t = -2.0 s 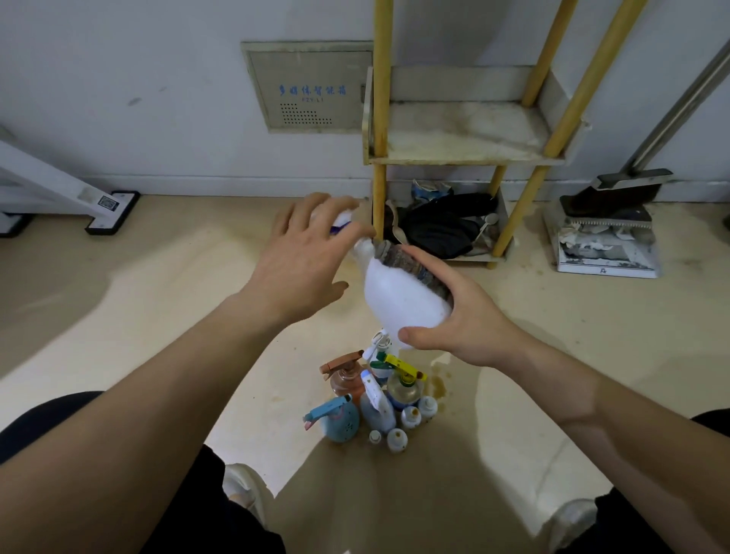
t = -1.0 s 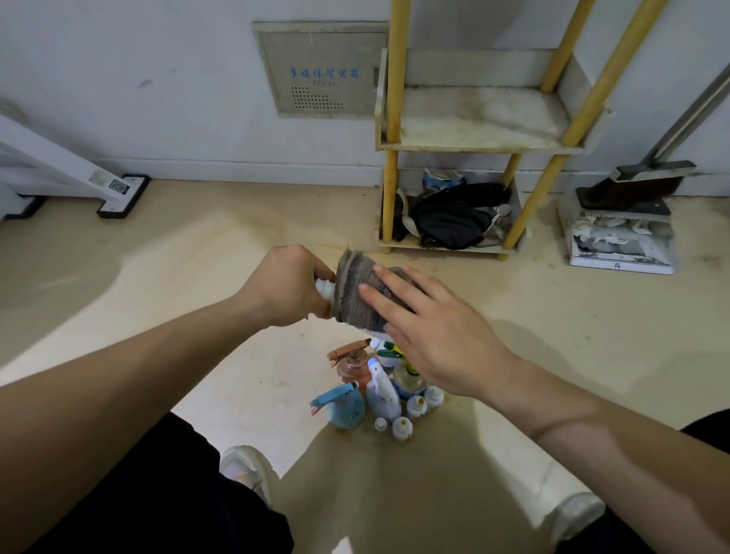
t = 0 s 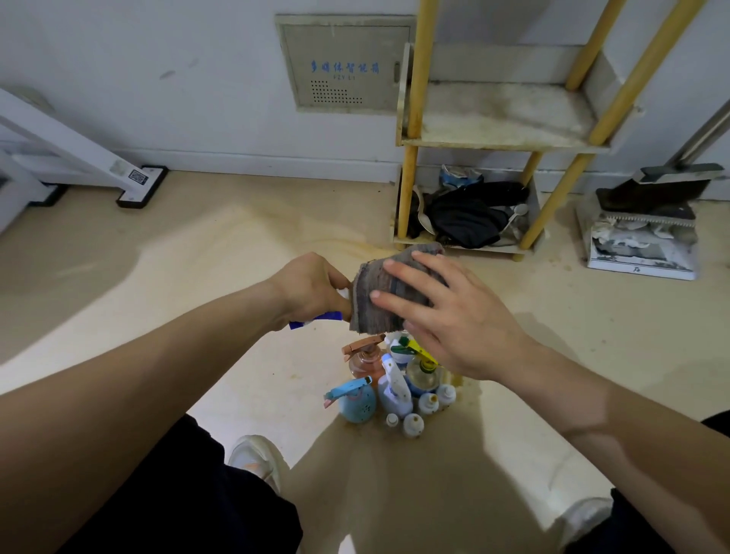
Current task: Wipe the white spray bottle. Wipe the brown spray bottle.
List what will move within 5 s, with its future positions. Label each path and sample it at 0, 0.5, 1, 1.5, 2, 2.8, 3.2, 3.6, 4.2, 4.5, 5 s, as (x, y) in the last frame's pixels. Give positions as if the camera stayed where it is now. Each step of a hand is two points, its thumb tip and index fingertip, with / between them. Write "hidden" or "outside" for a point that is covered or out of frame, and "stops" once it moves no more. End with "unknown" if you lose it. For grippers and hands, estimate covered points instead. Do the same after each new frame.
white spray bottle with blue nozzle: (363, 299) (375, 302) (393, 312) (372, 289) (290, 301) (286, 311) (290, 323) stops
brown translucent spray bottle: (365, 358) (365, 358) (365, 358) (365, 358) (365, 358) (365, 358) (365, 358) (365, 358) (366, 358) (357, 349) (371, 278)
grey striped cloth: (394, 288) (400, 273) (420, 265) (438, 249) (356, 289) (337, 289) (362, 278) (412, 273) (455, 291) (460, 285) (428, 222)
left hand: (357, 312)/(354, 299) (359, 310)/(348, 302) (365, 319)/(354, 305) (348, 301)/(338, 287) (269, 290)/(277, 275) (272, 313)/(283, 304) (298, 305)/(306, 286) (375, 345)/(354, 326) (356, 340)/(352, 337) (346, 324)/(346, 324) (368, 240)/(368, 234)
right hand: (408, 320)/(380, 287) (422, 307)/(402, 266) (443, 266)/(421, 258) (440, 259)/(426, 235) (364, 280)/(348, 269) (347, 281)/(336, 276) (371, 273)/(358, 267) (424, 263)/(409, 248) (467, 280)/(450, 275) (470, 274)/(454, 260) (444, 212)/(432, 181)

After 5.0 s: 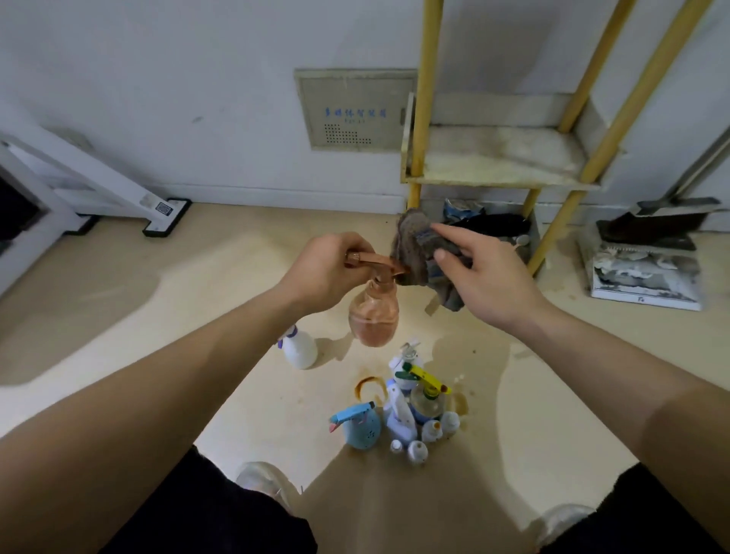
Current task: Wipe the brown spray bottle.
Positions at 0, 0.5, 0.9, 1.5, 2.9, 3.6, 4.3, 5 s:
brown translucent spray bottle: (374, 305) (406, 299) (417, 300) (419, 287) (420, 298) (393, 276) (380, 269) (397, 289)
grey striped cloth: (425, 255) (435, 247) (429, 231) (454, 265) (419, 257) (411, 267) (411, 275) (419, 283)
left hand: (371, 270)/(372, 264) (415, 241)/(415, 234) (417, 246)/(418, 241) (405, 221)/(404, 221) (394, 224)/(402, 191) (382, 205)/(379, 190) (358, 198)/(354, 185) (388, 220)/(380, 213)
right hand: (439, 246)/(429, 219) (449, 243)/(436, 215) (455, 239)/(438, 211) (466, 241)/(444, 227) (412, 265)/(404, 239) (415, 267)/(395, 246) (419, 279)/(405, 253) (419, 281)/(402, 268)

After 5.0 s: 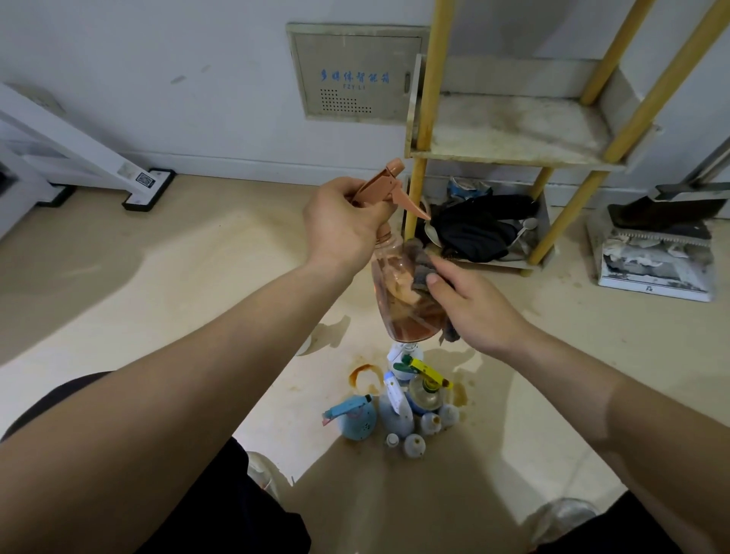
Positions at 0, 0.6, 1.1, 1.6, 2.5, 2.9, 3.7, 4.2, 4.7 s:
brown translucent spray bottle: (401, 280) (415, 290) (425, 299) (432, 268) (413, 216) (400, 210) (427, 198) (445, 192) (426, 196)
grey striped cloth: (427, 274) (420, 262) (419, 261) (456, 238) (440, 211) (418, 216) (453, 192) (475, 193) (461, 195)
left hand: (394, 200)/(385, 192) (410, 219)/(403, 208) (419, 222)/(408, 213) (412, 211)/(400, 221) (414, 207)/(422, 236) (399, 203)/(410, 219) (415, 233)/(426, 218) (409, 213)/(419, 197) (417, 227)/(429, 223)
right hand: (426, 272)/(407, 256) (407, 267)/(397, 242) (400, 273)/(394, 248) (423, 228)/(418, 213) (428, 241)/(441, 184) (420, 251)/(417, 196) (445, 225)/(454, 166) (458, 217)/(484, 168) (447, 223)/(468, 168)

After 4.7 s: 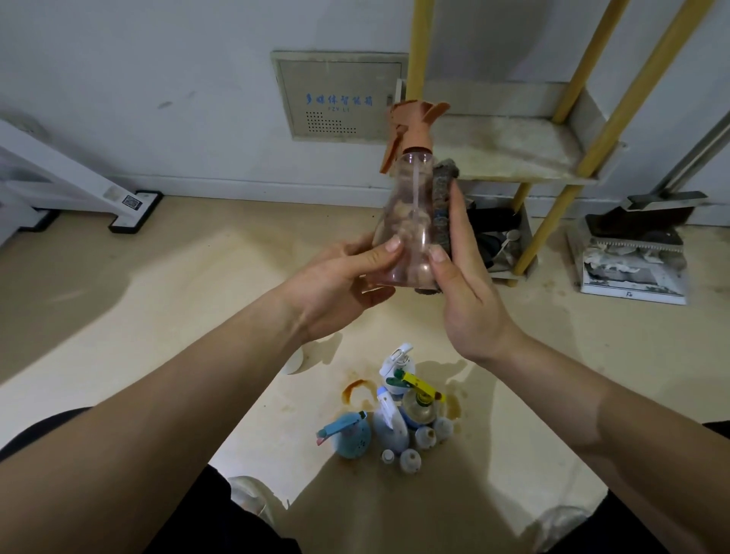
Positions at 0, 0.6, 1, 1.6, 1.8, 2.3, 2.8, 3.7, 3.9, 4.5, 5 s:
brown translucent spray bottle: (409, 217) (419, 218) (406, 215) (416, 222) (424, 226) (418, 218) (412, 245) (397, 256) (389, 266) (402, 277) (404, 274)
grey striped cloth: (443, 215) (450, 209) (421, 200) (444, 228) (450, 232) (438, 199) (444, 224) (420, 212) (405, 218) (426, 232) (442, 261)
left hand: (402, 247)/(414, 242) (419, 260)/(407, 205) (420, 258)/(399, 198) (433, 277)/(418, 227) (427, 296)/(402, 212) (429, 282)/(403, 194) (430, 277)/(391, 209) (436, 266)/(416, 225) (421, 271)/(409, 242) (443, 272)/(422, 245) (435, 266)/(420, 237)
right hand: (431, 242)/(448, 189) (452, 221)/(453, 178) (434, 231)/(428, 184) (445, 232)/(452, 190) (448, 241)/(450, 200) (441, 230)/(431, 187) (449, 221)/(435, 199) (435, 230)/(420, 196) (415, 245)/(396, 212) (444, 234)/(417, 213) (454, 218)/(432, 202)

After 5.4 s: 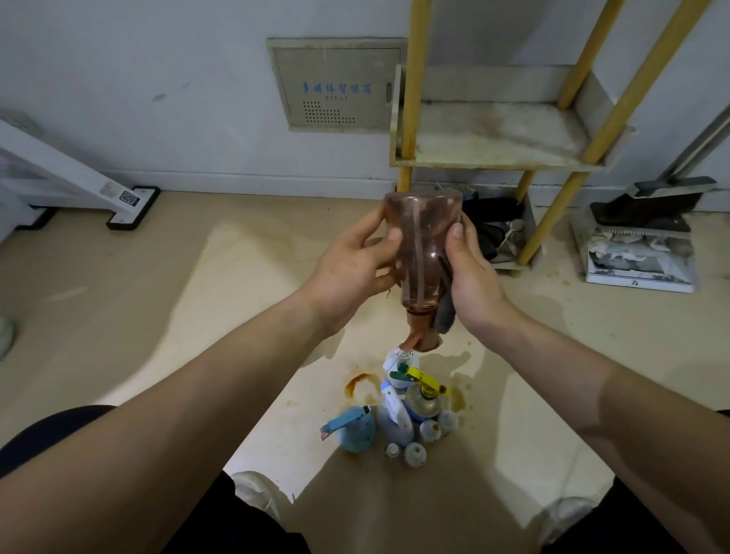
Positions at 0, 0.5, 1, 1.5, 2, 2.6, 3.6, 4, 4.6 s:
brown translucent spray bottle: (422, 254) (411, 254) (424, 252) (422, 241) (393, 248) (399, 244) (349, 319) (370, 317) (416, 265)
grey striped cloth: (446, 291) (442, 232) (452, 267) (451, 212) (420, 225) (442, 230) (405, 270) (387, 276) (440, 257)
left hand: (402, 235)/(411, 209) (423, 255)/(407, 235) (407, 238)/(405, 240) (382, 228)/(386, 235) (420, 225)/(377, 228) (418, 273)/(405, 205) (407, 311)/(398, 240) (394, 308)/(400, 272) (396, 275)/(398, 242)
right hand: (450, 219)/(448, 202) (425, 236)/(440, 190) (457, 222)/(453, 193) (444, 219)/(459, 175) (413, 239)/(425, 188) (434, 234)/(458, 178) (404, 325)/(380, 260) (376, 331)/(376, 279) (397, 249)/(409, 220)

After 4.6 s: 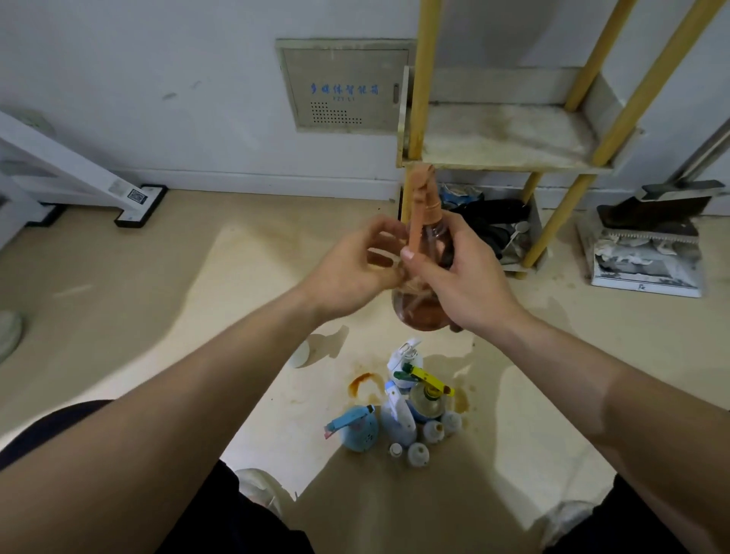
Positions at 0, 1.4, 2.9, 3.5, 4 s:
brown translucent spray bottle: (423, 265) (432, 242) (409, 264) (365, 279) (320, 266)
grey striped cloth: (447, 257) (459, 242) (441, 288) (376, 262) (326, 326)
left hand: (403, 275)/(406, 241) (439, 281)/(429, 248) (387, 212)/(389, 253) (356, 228)/(351, 235) (296, 223)/(290, 230)
right hand: (404, 248)/(417, 220) (453, 234)/(455, 192) (389, 280)/(396, 228) (372, 294)/(377, 240) (354, 328)/(316, 313)

